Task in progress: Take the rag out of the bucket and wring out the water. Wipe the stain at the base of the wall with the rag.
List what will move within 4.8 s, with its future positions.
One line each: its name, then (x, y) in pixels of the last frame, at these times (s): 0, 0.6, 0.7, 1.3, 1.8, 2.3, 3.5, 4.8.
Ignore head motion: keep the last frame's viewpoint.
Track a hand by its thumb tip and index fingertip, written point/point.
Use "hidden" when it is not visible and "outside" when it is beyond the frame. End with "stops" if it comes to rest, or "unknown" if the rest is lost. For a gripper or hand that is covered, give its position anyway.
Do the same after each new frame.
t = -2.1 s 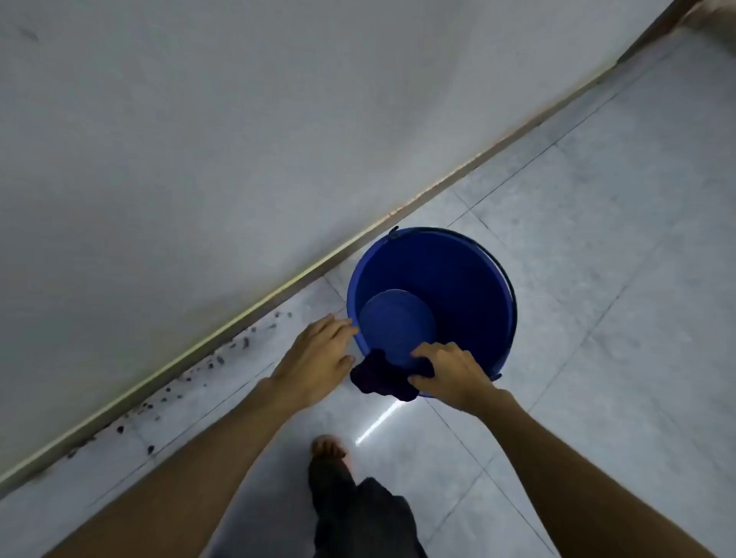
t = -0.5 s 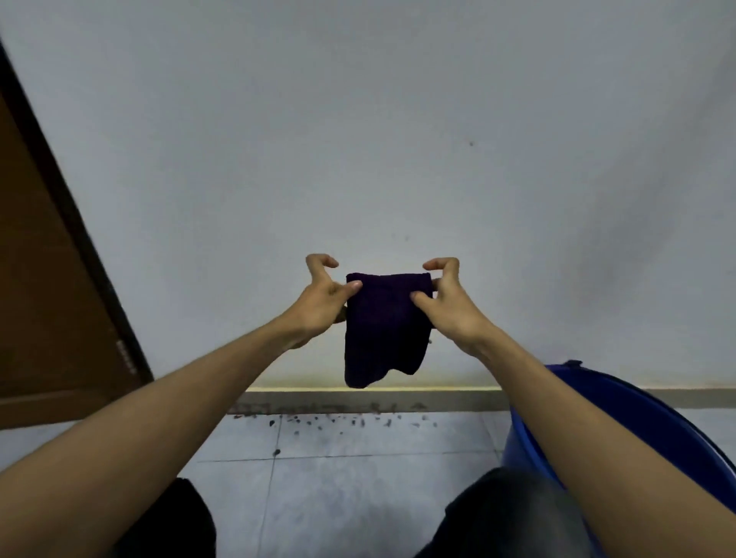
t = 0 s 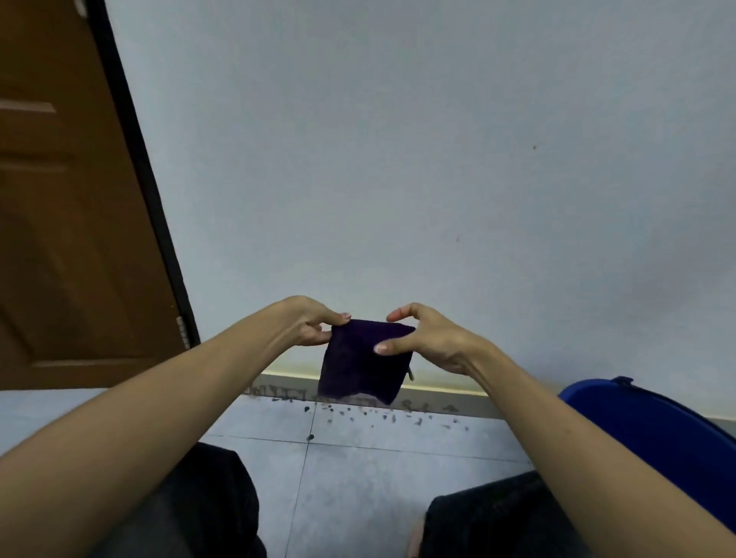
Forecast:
dark purple rag: (365, 361) (359, 358) (349, 353) (286, 341) (270, 388) (204, 392) (233, 400) (248, 405)
left hand: (352, 320)/(345, 316) (330, 343)/(339, 335) (317, 339)/(328, 341) (277, 336)/(281, 335) (231, 401)/(231, 393) (216, 445)/(198, 425) (214, 451)/(200, 429) (233, 438)/(210, 430)
right hand: (378, 361)/(389, 330) (369, 351)/(374, 345) (361, 351)/(363, 343) (291, 365)/(303, 335) (285, 397)/(266, 377) (215, 388)/(196, 392) (250, 404)/(235, 394) (259, 414)/(250, 403)

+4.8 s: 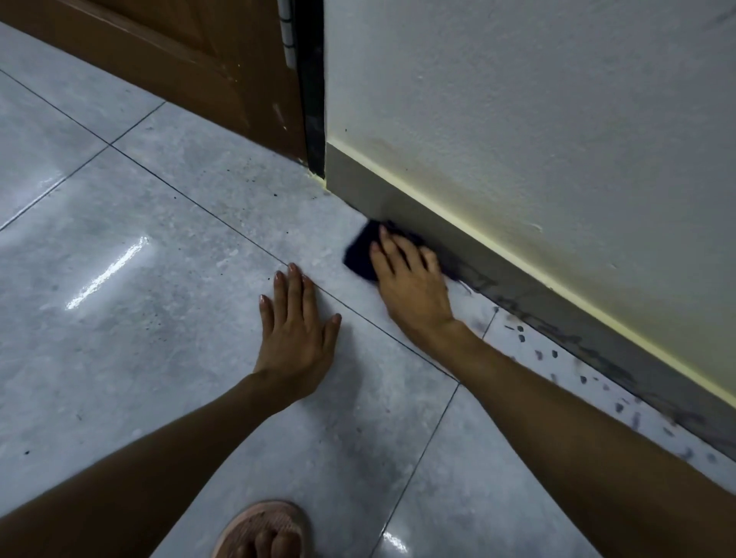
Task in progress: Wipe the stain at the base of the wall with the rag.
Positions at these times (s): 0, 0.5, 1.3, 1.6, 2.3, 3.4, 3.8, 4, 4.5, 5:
dark purple rag: (376, 251) (375, 237) (328, 193) (303, 210) (322, 227) (457, 279) (372, 223) (455, 287) (394, 253) (449, 367)
left hand: (334, 310)/(300, 270) (320, 301)/(287, 261) (325, 307)/(298, 267) (323, 310)/(297, 268) (325, 311)/(299, 269) (327, 311)/(299, 270) (334, 311)/(301, 269) (346, 320)/(316, 275) (355, 343)/(332, 295) (381, 350)/(349, 304)
right hand: (389, 275)/(381, 246) (404, 255)/(394, 233) (359, 215)/(345, 183) (331, 243)/(313, 200) (343, 255)/(307, 215) (461, 280)/(455, 285) (395, 248)/(374, 237) (473, 294)/(451, 285) (415, 279)/(384, 248) (467, 393)/(442, 355)

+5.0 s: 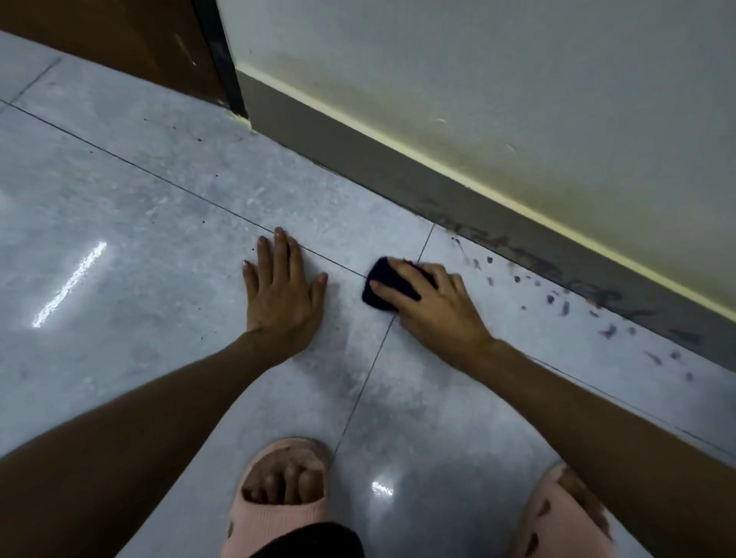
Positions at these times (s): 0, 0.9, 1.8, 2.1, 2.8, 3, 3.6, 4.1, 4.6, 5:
dark purple rag: (393, 284) (343, 181) (416, 221) (452, 269) (449, 255) (527, 304) (517, 264) (494, 252) (499, 308) (508, 309)
left hand: (323, 273)/(287, 235) (321, 273)/(287, 236) (349, 277)/(324, 235) (353, 282)/(327, 241) (381, 297)/(359, 255) (383, 297)/(361, 253) (409, 291)/(386, 246) (434, 305)/(412, 257) (457, 313)/(435, 266) (462, 311)/(436, 267)
right hand: (414, 306)/(384, 273) (358, 213)/(349, 220) (454, 241)/(423, 232) (462, 301)/(447, 269) (475, 295)/(451, 255) (517, 333)/(517, 291) (547, 282)/(519, 279) (511, 268)/(485, 267) (520, 335)/(498, 300) (505, 339)/(496, 304)

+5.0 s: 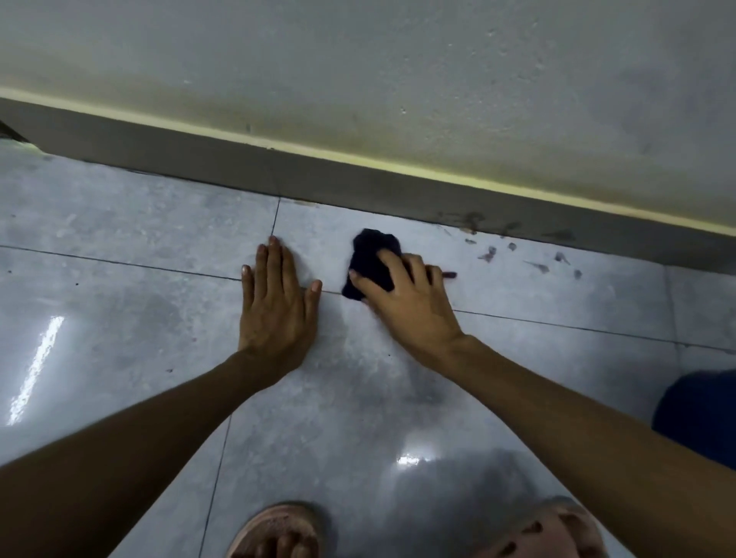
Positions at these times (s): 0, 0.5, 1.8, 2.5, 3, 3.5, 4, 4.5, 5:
dark purple rag: (374, 263) (420, 240) (527, 262) (495, 258) (417, 227) (436, 241) (584, 257) (604, 272) (623, 281)
left hand: (312, 281)/(278, 244) (314, 285)/(279, 247) (363, 288)/(334, 242) (394, 284)/(369, 240) (376, 288)/(347, 241) (374, 287)/(344, 242) (386, 289)/(353, 241) (411, 295)/(387, 248) (416, 297)/(388, 249)
right hand: (381, 295)/(358, 263) (435, 257)/(414, 233) (512, 292)/(508, 259) (485, 279)/(472, 255) (434, 240)/(406, 231) (453, 245)/(437, 249) (588, 266)/(561, 254) (625, 297)/(627, 266) (599, 306)/(627, 288)

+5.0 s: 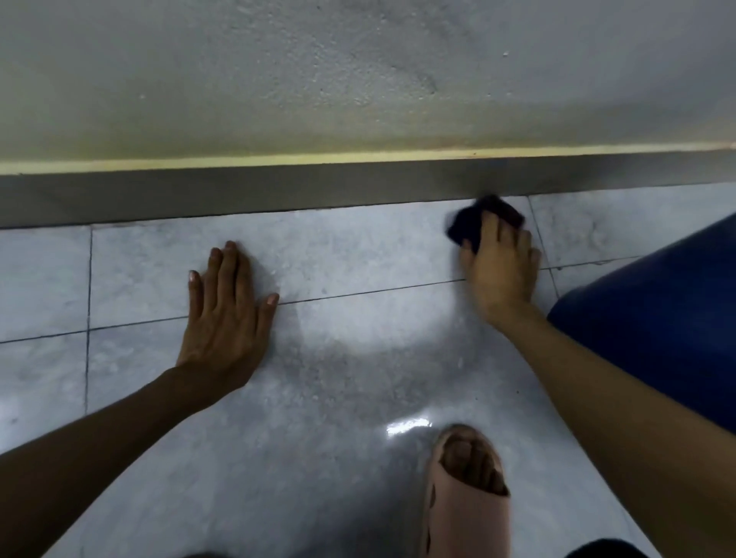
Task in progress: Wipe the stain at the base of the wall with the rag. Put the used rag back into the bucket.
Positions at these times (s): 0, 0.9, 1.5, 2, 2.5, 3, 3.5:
dark purple rag: (484, 223) (448, 222) (356, 273) (340, 255) hidden hidden outside
left hand: (272, 298)/(236, 253) (283, 305)/(262, 255) (234, 336)/(200, 286) (231, 320)/(211, 233) unknown
right hand: (470, 253)/(491, 229) (447, 249)/(456, 215) (327, 306)/(356, 273) (320, 235)/(333, 196) unknown

